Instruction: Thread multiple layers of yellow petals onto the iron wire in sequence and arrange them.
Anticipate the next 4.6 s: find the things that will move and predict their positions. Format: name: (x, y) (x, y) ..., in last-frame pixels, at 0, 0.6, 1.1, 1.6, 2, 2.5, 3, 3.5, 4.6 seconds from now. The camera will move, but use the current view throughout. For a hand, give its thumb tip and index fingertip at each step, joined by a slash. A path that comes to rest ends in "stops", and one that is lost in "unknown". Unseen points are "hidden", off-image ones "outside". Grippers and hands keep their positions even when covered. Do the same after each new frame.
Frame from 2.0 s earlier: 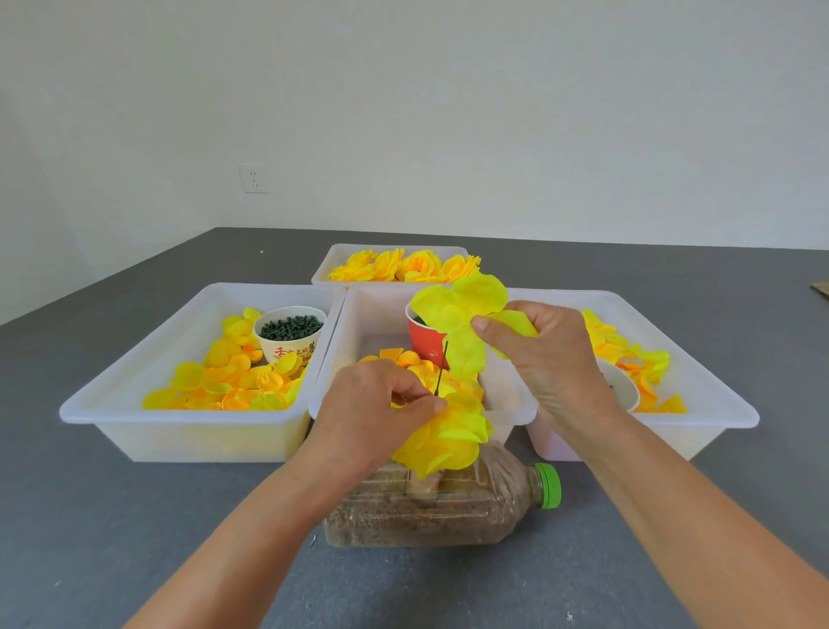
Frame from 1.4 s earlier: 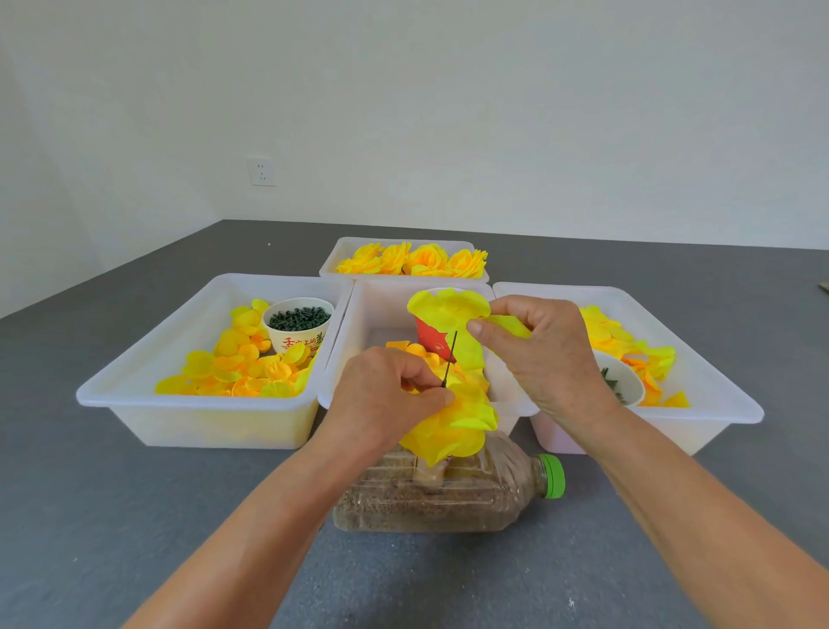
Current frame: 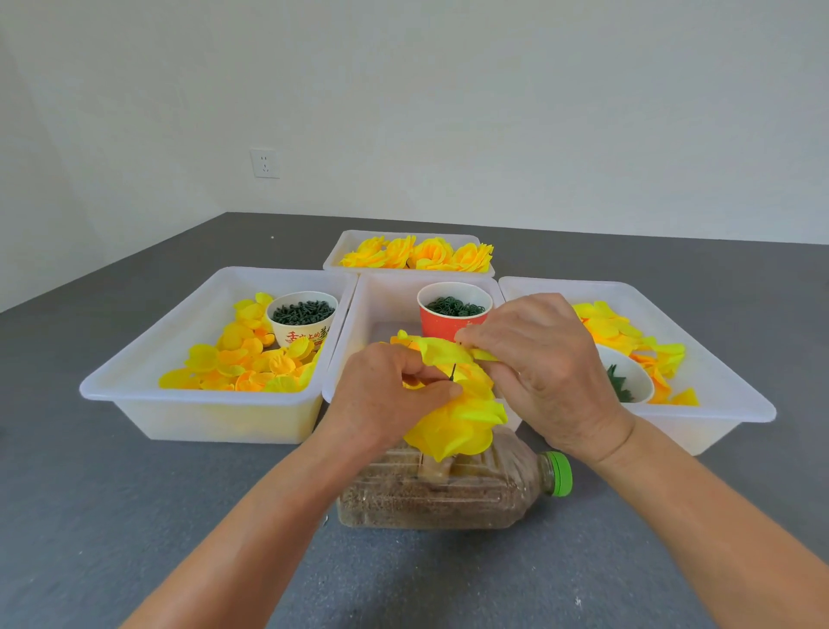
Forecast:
yellow petal layer: (447, 363) (448, 391) (451, 399) (451, 405) (449, 410) (449, 413) (451, 418) (450, 422) hidden
left hand: (461, 384)/(454, 378) (419, 362)/(409, 321) (421, 370)/(438, 361) (419, 383)/(434, 377) (415, 389)/(430, 387) (394, 390)/(434, 393) (455, 387)/(453, 388) (455, 395)/(450, 398) (459, 388)/(450, 399)
right hand: (478, 341)/(466, 328) (478, 356)/(466, 355) (472, 359)/(463, 370) (465, 370)/(460, 377) (463, 380)/(459, 393) (452, 371)/(459, 401) (444, 394)/(449, 390) (444, 398)/(451, 403) (574, 381)/(573, 383)

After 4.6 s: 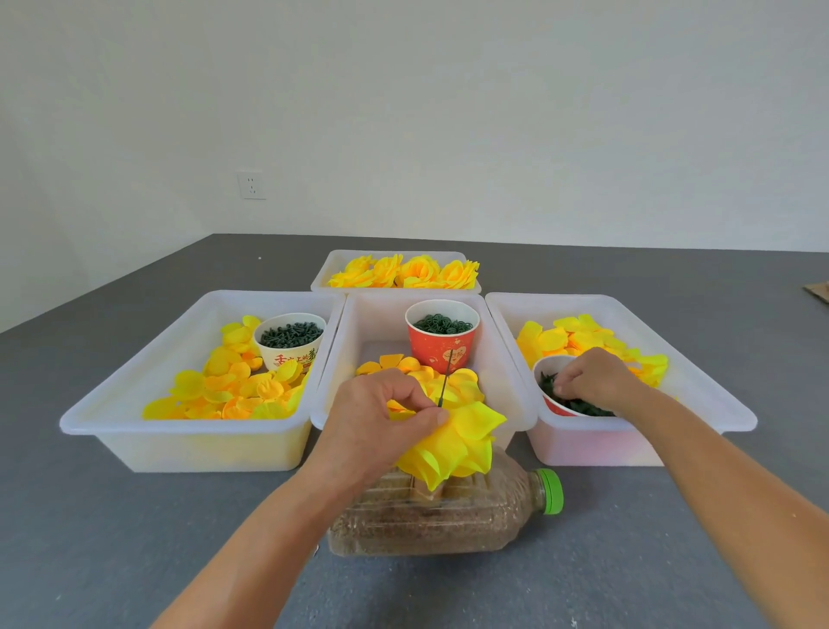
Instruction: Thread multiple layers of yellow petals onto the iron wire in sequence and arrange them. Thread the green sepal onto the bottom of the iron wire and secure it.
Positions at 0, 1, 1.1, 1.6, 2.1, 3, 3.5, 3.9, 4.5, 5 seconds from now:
green plastic sepal: hidden (463, 342) (455, 343) (444, 355) (445, 359) (440, 402) (437, 406) (439, 408) (439, 414) (437, 416)
left hand: (447, 409)/(438, 420) (444, 409)/(444, 412) (445, 409)/(444, 414) (442, 409)/(442, 414) (443, 407)/(441, 414) (434, 395)/(443, 390) (427, 396)/(435, 386) (431, 397)/(432, 388) (432, 405)/(435, 396) (431, 395)/(438, 396)
right hand: (562, 395)/(561, 397) (479, 350)/(463, 330) (467, 354)/(453, 332) (451, 363)/(437, 345) (453, 362)/(437, 352) (441, 403)/(433, 388) (439, 415)/(431, 395) (438, 410)/(429, 394) (433, 410)/(433, 401) (438, 411)/(435, 404)

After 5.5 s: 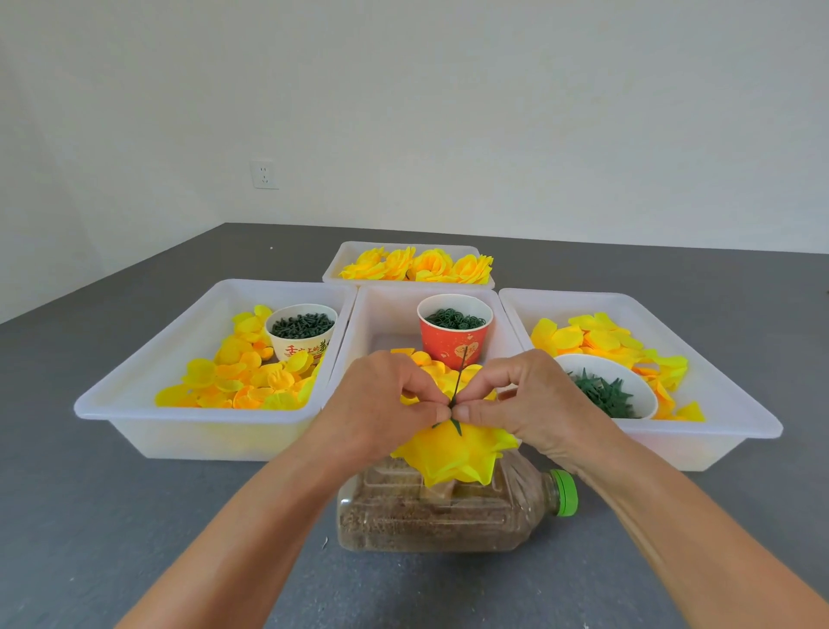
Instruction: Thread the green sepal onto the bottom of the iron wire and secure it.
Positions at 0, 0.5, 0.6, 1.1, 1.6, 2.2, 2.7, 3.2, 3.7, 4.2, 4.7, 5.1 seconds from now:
yellow fabric rose: (455, 447) (456, 446) (455, 447) (443, 447) (444, 456) (438, 454) (430, 454) (428, 454) (450, 452) stops
left hand: (451, 404)/(456, 405) (451, 404)/(449, 409) (450, 405)/(447, 410) (433, 391)/(445, 389) (468, 388)/(461, 398) (468, 384)/(458, 398) (471, 385)/(460, 399) (468, 383)/(455, 389) (466, 407)/(461, 397) (446, 411)/(447, 406) (445, 412)/(442, 414) (444, 404)/(445, 404)
right hand: (446, 411)/(450, 408) (448, 413)/(454, 416) (447, 416)/(457, 419) (429, 409)/(443, 410) (433, 410)/(451, 424) (432, 409)/(446, 420) (436, 407)/(454, 426) (442, 408)/(453, 429) (439, 411)/(439, 408) (440, 412)/(447, 411) (445, 415)/(451, 420) (440, 409)/(443, 410)

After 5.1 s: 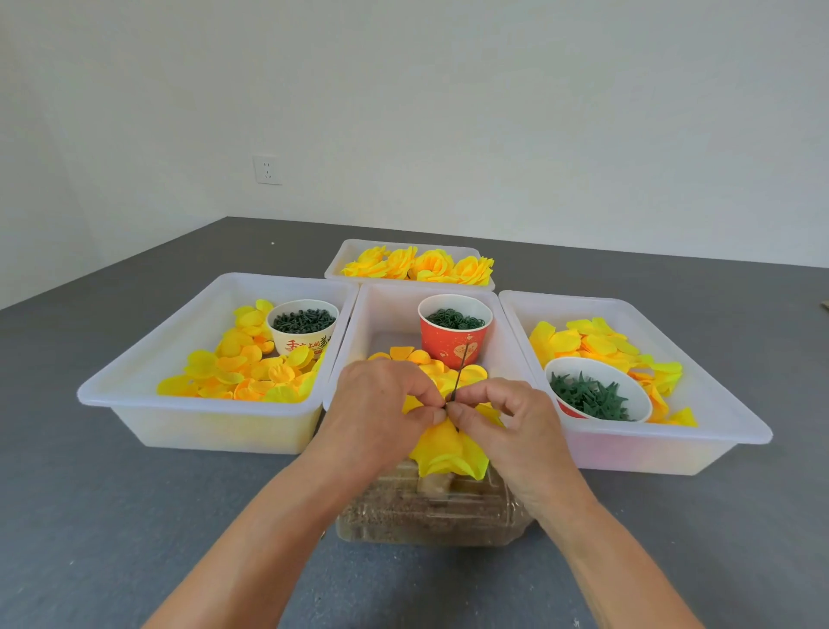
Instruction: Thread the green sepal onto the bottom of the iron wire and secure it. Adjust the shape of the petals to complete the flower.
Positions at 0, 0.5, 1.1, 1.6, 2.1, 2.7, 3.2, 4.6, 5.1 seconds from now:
yellow fabric rose: (451, 445) (438, 432) (442, 417) (439, 414) (438, 418) (440, 411) (444, 397) (515, 281) (486, 276)
green plastic sepal: (448, 410) (442, 413) (450, 391) (450, 392) (449, 398) (451, 388) (454, 374) hidden hidden
left hand: (444, 402)/(445, 402) (359, 411)/(375, 399) (454, 457)/(429, 444) (441, 432)/(434, 429) (444, 445)/(435, 433) (449, 470)/(443, 438) (455, 429)/(453, 420) (455, 395)/(454, 413) (449, 267)/(453, 290)
right hand: (440, 407)/(444, 407) (436, 405)/(443, 415) (442, 379)/(446, 377) (442, 380)/(450, 384) (442, 388)/(447, 389) (442, 376)/(447, 380) (447, 363)/(454, 364) (516, 287)/(513, 291) (479, 294)/(471, 293)

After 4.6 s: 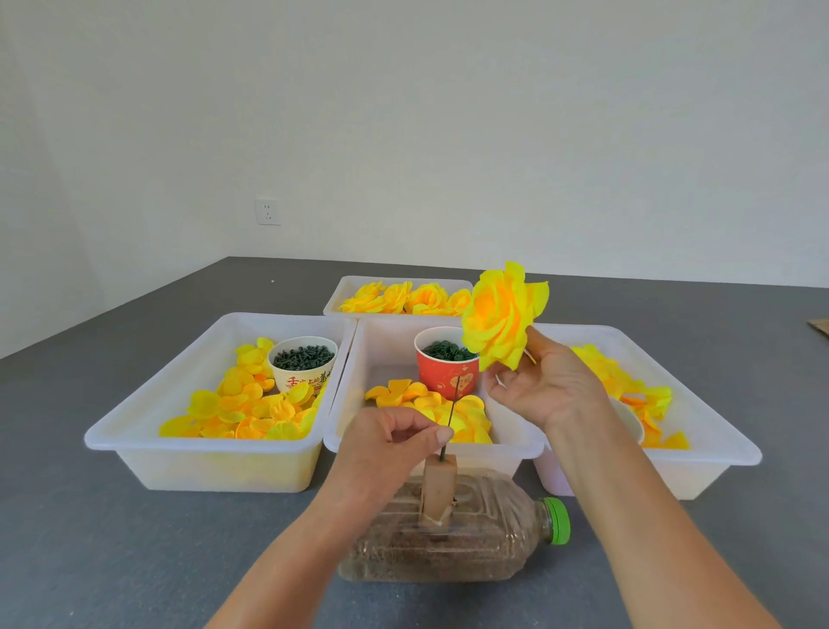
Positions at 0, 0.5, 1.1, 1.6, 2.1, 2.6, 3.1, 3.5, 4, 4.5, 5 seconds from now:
yellow fabric rose: (503, 315) (477, 310) (441, 322) (427, 324) (437, 327) (429, 325) (421, 342) (421, 346) (417, 351) (416, 357) (423, 340)
left hand: (451, 426)/(451, 444) (441, 304)/(446, 325) (407, 306)/(410, 304) (390, 299)/(394, 307) (405, 321)/(408, 331) (399, 322)/(409, 326) (389, 331)/(397, 331) (391, 335)/(394, 334) (389, 343)/(396, 327) (394, 333)/(394, 320) (384, 318)/(389, 307)
right hand: (504, 320)/(501, 325) (471, 327)/(463, 327) (435, 348)/(433, 336) (420, 346)/(420, 335) (432, 338)/(435, 330) (419, 346)/(422, 341) (419, 351)/(424, 338) (418, 355)/(426, 341) (417, 356)/(415, 352) (416, 367)/(415, 356) (423, 353)/(421, 339)

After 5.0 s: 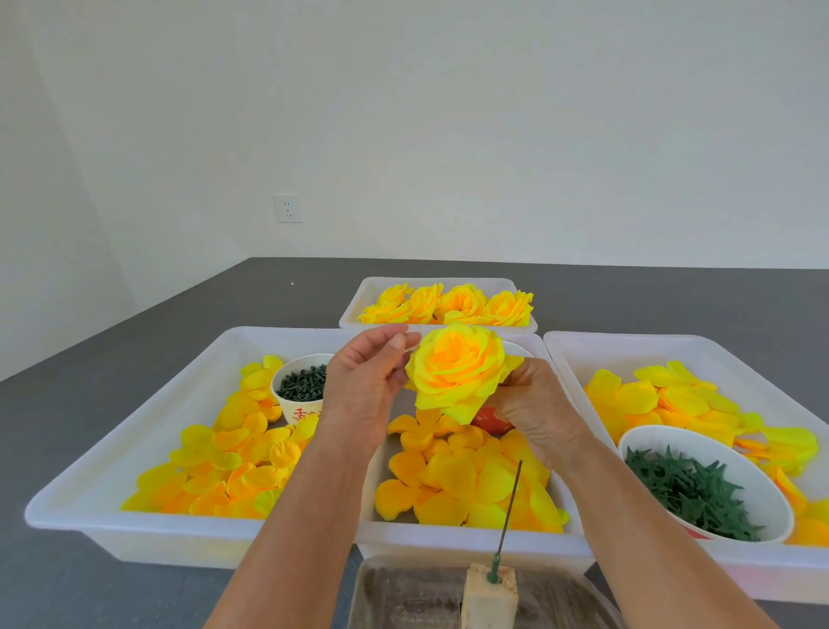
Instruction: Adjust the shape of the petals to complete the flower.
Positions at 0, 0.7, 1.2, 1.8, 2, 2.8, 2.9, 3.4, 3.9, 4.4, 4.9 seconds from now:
yellow fabric rose: (459, 370) (474, 348) (466, 358) (464, 366) (463, 361) (467, 356) (471, 352) (465, 364) (466, 369) (477, 352) (472, 362)
left hand: (406, 341)/(412, 327) (430, 339)/(431, 342) (420, 335)/(434, 348) (423, 337)/(431, 355) (414, 332)/(422, 348) (402, 326)/(422, 356) (406, 326)/(423, 349) (421, 345)/(429, 354) (419, 348)/(429, 348) (409, 337)/(420, 336) (425, 351)/(433, 369)
right hand: (459, 387)/(456, 369) (462, 367)/(470, 356) (462, 381)/(465, 369) (461, 381)/(463, 366) (458, 382)/(463, 371) (456, 376)/(463, 364) (461, 370)/(466, 359) (453, 382)/(464, 361) (459, 378)/(465, 369) (459, 381)/(466, 363) (463, 369)/(468, 368)

